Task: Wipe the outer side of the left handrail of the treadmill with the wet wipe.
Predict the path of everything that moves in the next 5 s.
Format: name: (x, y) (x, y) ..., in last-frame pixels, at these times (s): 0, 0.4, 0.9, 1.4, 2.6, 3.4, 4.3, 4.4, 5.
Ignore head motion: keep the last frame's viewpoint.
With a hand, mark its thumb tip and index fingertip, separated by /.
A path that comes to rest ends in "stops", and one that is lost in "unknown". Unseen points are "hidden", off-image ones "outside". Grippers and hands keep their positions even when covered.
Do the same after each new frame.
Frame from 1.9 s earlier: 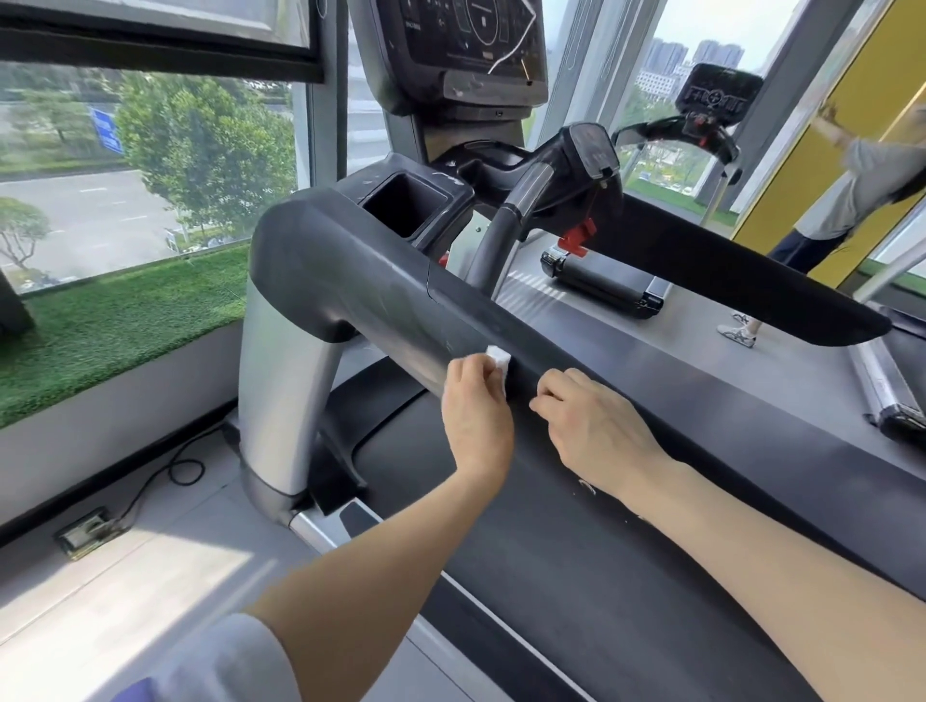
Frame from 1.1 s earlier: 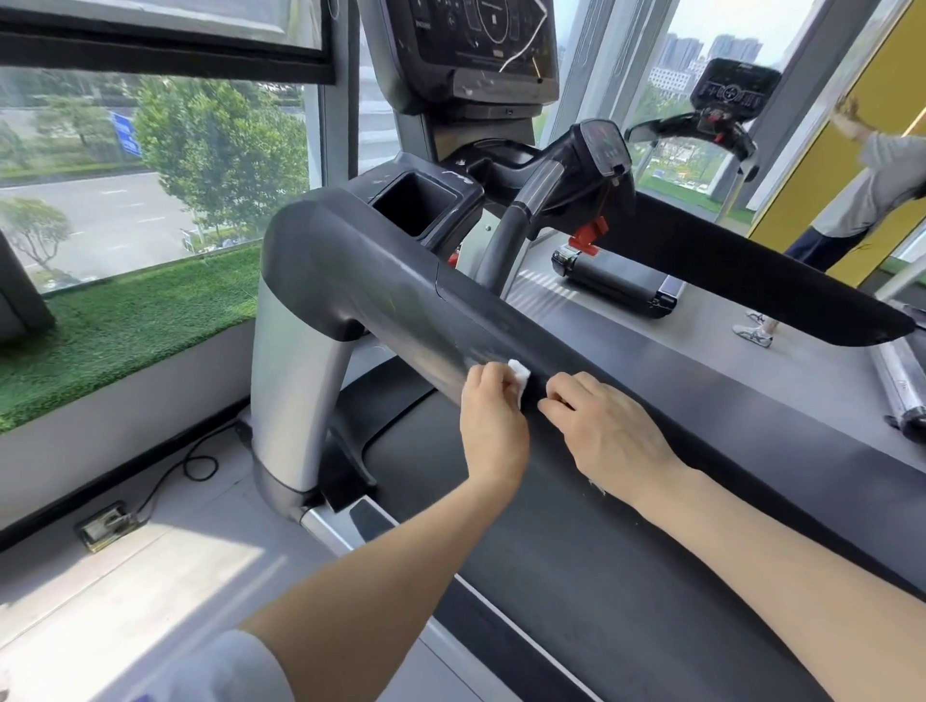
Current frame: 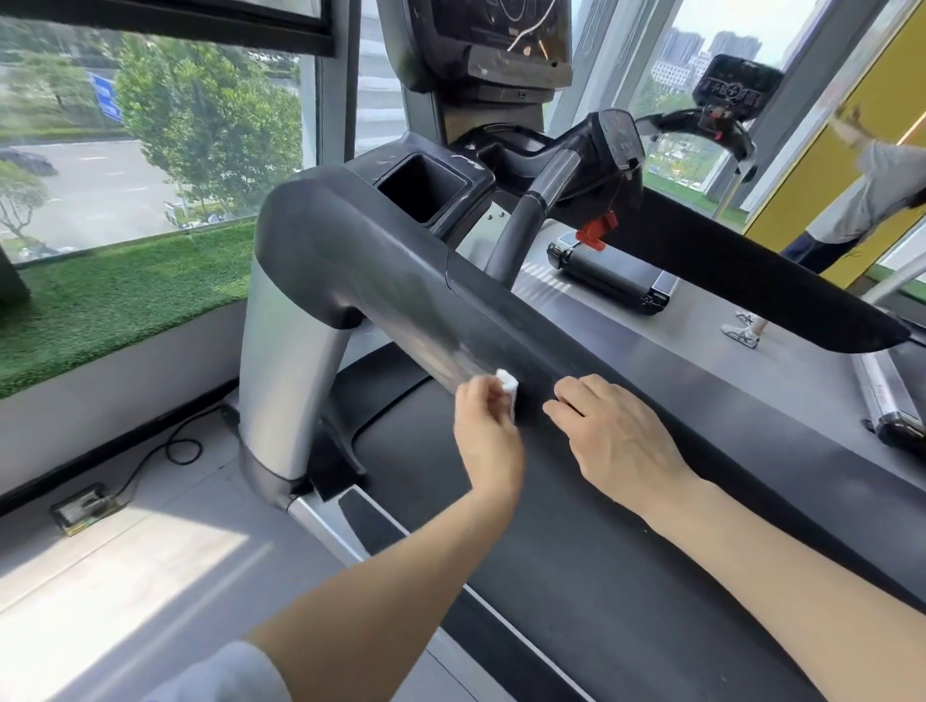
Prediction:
white wet wipe: (506, 385) (480, 397) (458, 384) (471, 371) (590, 419) (581, 416) (594, 440) (553, 402) (603, 432)
left hand: (501, 386)/(507, 393) (471, 404)/(481, 409) (448, 390)/(461, 400) (463, 377)/(477, 380) (571, 433)/(592, 433) (565, 426)/(585, 429) (584, 444)/(603, 450) (544, 406)/(557, 417) (583, 441)/(610, 445)
right hand: (594, 434)/(566, 422) (575, 436)/(549, 430) (569, 429)/(541, 431) (586, 451)/(562, 443) (682, 489)/(641, 477) (680, 485)/(639, 484) (679, 488)/(638, 481) (688, 491)/(640, 480) (680, 495)/(641, 486)

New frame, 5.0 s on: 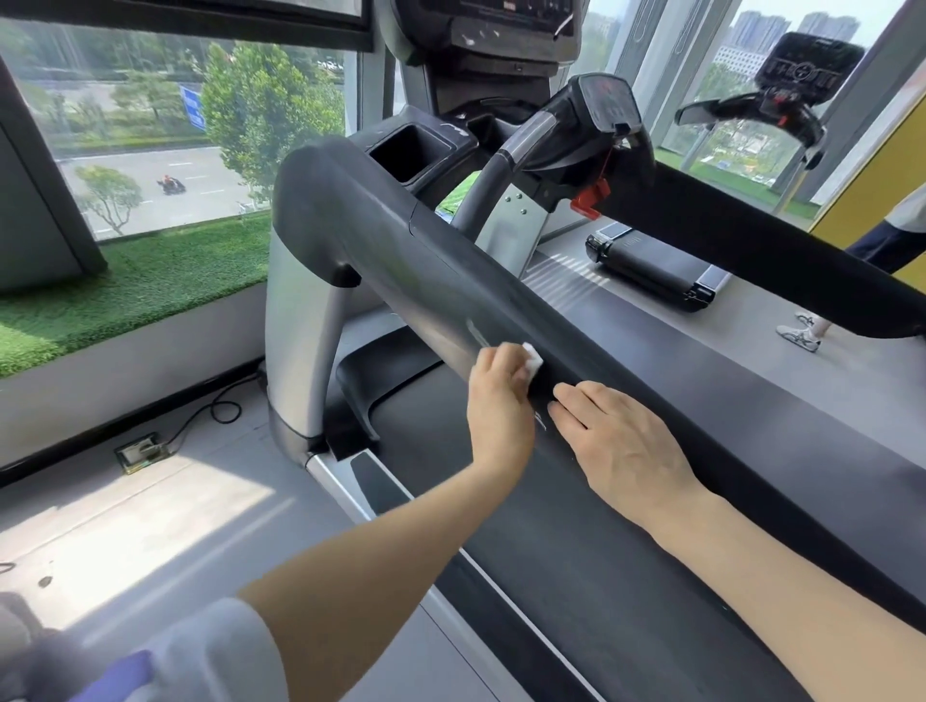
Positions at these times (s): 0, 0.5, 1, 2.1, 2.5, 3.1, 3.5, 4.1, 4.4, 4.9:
white wet wipe: (531, 360) (526, 392) (501, 398) (542, 415) (549, 421) (522, 412) (523, 406) (538, 404) (573, 433) (490, 402)
left hand: (514, 370)/(534, 371) (517, 399)/(532, 400) (494, 400)/(508, 403) (537, 420)/(549, 425) (540, 427)/(553, 431) (516, 412)/(530, 422) (517, 407)/(532, 414) (527, 414)/(541, 411) (562, 439)/(579, 439) (499, 409)/(502, 402)
right hand: (586, 412)/(563, 412) (592, 435)/(564, 411) (593, 453)/(566, 416) (632, 477)/(597, 449) (639, 493)/(603, 456) (636, 492)/(599, 453) (638, 496)/(599, 456) (643, 498)/(602, 459) (636, 489)/(603, 464) (508, 407)/(483, 394)

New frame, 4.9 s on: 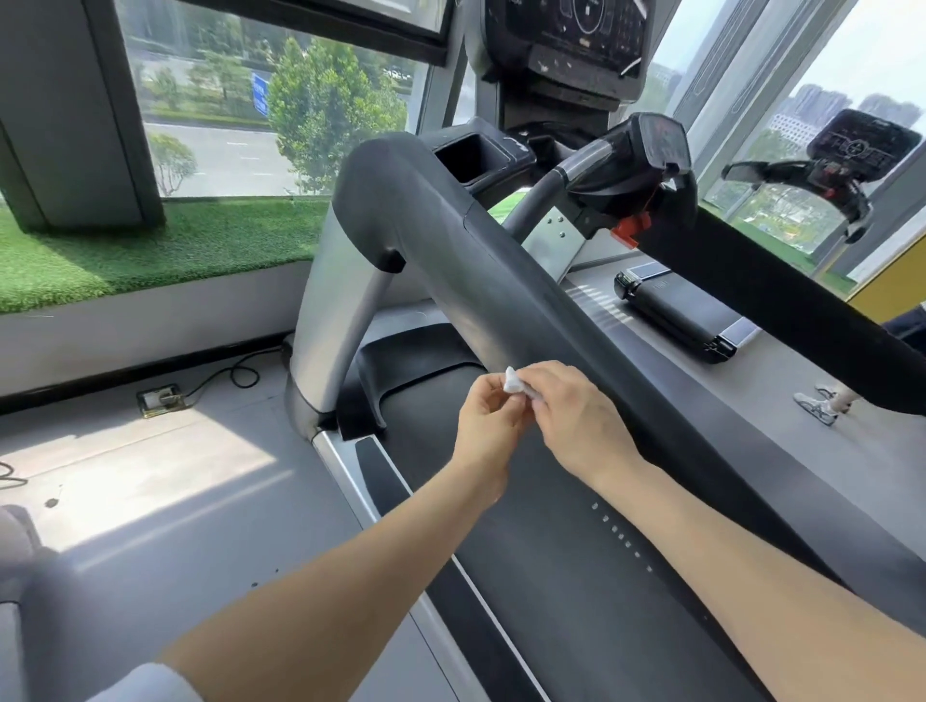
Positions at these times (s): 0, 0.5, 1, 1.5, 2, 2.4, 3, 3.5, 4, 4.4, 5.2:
white wet wipe: (517, 384) (528, 400) (494, 360) (593, 477) (565, 442) (575, 461) (575, 460) (569, 446) (584, 429) (592, 432) (557, 425)
left hand: (523, 393)/(528, 386) (472, 391)/(478, 374) (469, 373)/(473, 358) (536, 446)/(538, 420) (523, 448)/(530, 424) (532, 439)/(543, 415) (530, 439)/(544, 423) (576, 458)/(578, 460) (583, 412)/(581, 429) (581, 431)/(596, 439) (546, 433)/(561, 433)
right hand: (533, 390)/(512, 375) (555, 380)/(557, 409) (526, 364)/(520, 373) (628, 475)/(629, 496) (618, 445)/(606, 470) (617, 429)/(606, 475) (622, 431)/(607, 483) (592, 454)/(580, 448) (680, 510)/(654, 492) (694, 563)/(669, 540) (682, 528)/(660, 521)

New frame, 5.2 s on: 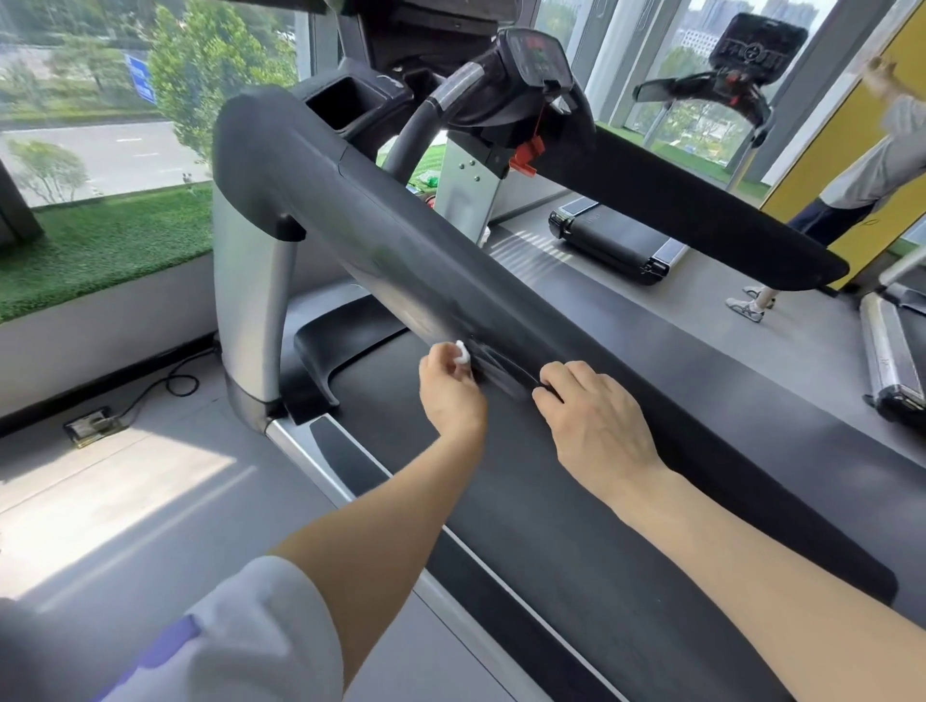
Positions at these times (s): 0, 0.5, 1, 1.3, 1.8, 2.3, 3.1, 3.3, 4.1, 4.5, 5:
white wet wipe: (462, 353) (455, 348) (473, 337) (535, 378) (616, 446) (572, 445) (520, 399) (527, 397) (522, 367) (498, 367) (482, 396)
left hand: (452, 363)/(466, 359) (448, 364)/(460, 359) (464, 344)/(479, 346) (520, 387)/(540, 384) (600, 460)/(625, 456) (556, 434)/(557, 428) (504, 370)/(506, 371) (511, 365)/(517, 364) (529, 367)/(507, 349) (482, 371)/(471, 351) (481, 382)/(482, 382)
right hand: (578, 419)/(557, 416) (568, 414)/(550, 412) (574, 423)/(556, 415) (616, 443)/(599, 434) (670, 518)/(662, 502) (572, 436)/(570, 431) (523, 375)/(521, 380) (539, 352)/(525, 374) (558, 339)/(549, 353) (569, 327)/(560, 334) (486, 384)/(478, 401)

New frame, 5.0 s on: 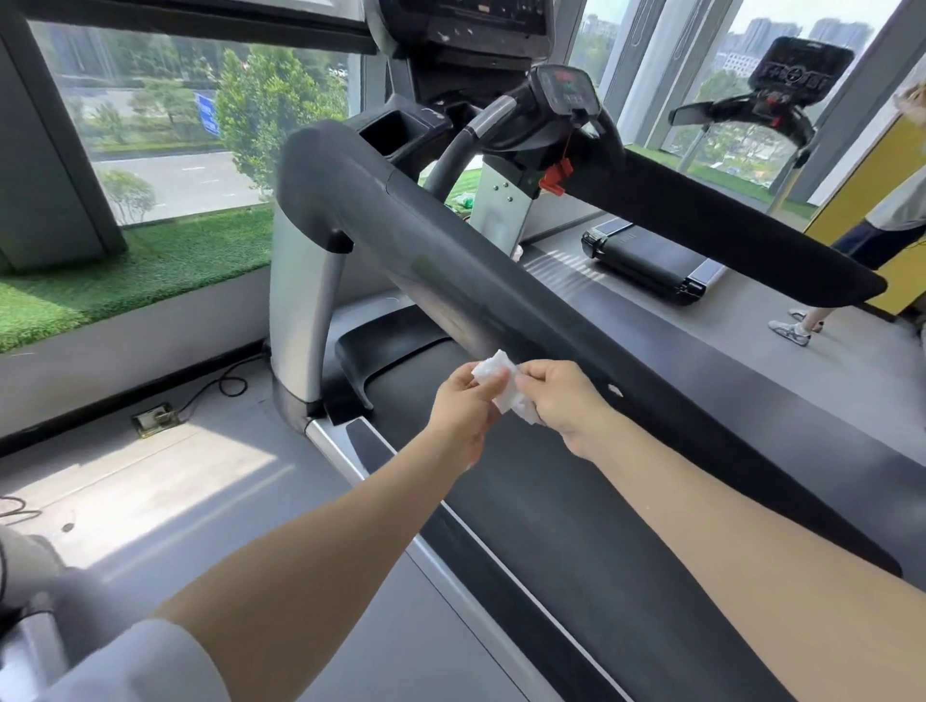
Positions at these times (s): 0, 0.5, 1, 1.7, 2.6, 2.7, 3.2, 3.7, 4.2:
white wet wipe: (505, 384) (453, 324) (555, 399) (557, 368) (620, 413) (610, 405) (611, 400) (617, 398) (582, 386)
left hand: (504, 371)/(505, 371) (448, 333)/(453, 326) (549, 412)/(563, 399) (554, 367)/(559, 372) (611, 391)/(617, 403) (595, 385)/(603, 393) (597, 386)/(603, 397) (606, 377)/(613, 395) (579, 383)/(583, 392)
right hand: (509, 372)/(502, 388) (564, 394)/(539, 388) (639, 450)/(606, 441) (680, 466)/(646, 450) (691, 494)/(676, 484) (697, 496)/(679, 486) (689, 487)/(674, 483) (700, 477)/(676, 486) (709, 489)/(678, 490)

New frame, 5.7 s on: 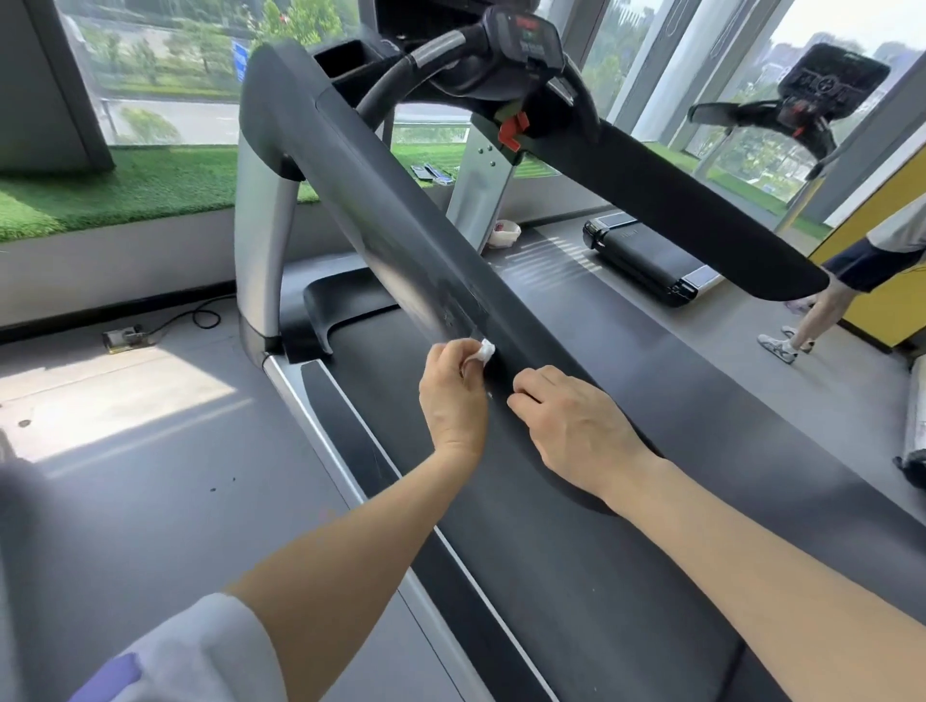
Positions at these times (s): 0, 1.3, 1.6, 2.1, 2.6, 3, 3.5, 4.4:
white wet wipe: (480, 353) (472, 348) (490, 394) (460, 381) (488, 398) (496, 394) (463, 351) (510, 377)
left hand: (477, 351)/(486, 351) (465, 346)/(473, 349) (482, 389)/(489, 392) (452, 379)/(459, 387) (482, 391)/(487, 405) (494, 385)/(496, 402) (456, 348)/(462, 355) (491, 389)/(507, 385)
right hand: (552, 425)/(530, 419) (556, 438)/(530, 418) (554, 448)/(530, 428) (557, 444)/(528, 424) (556, 450)/(529, 428) (555, 445)/(529, 427) (561, 449)/(530, 429) (566, 463)/(539, 444)

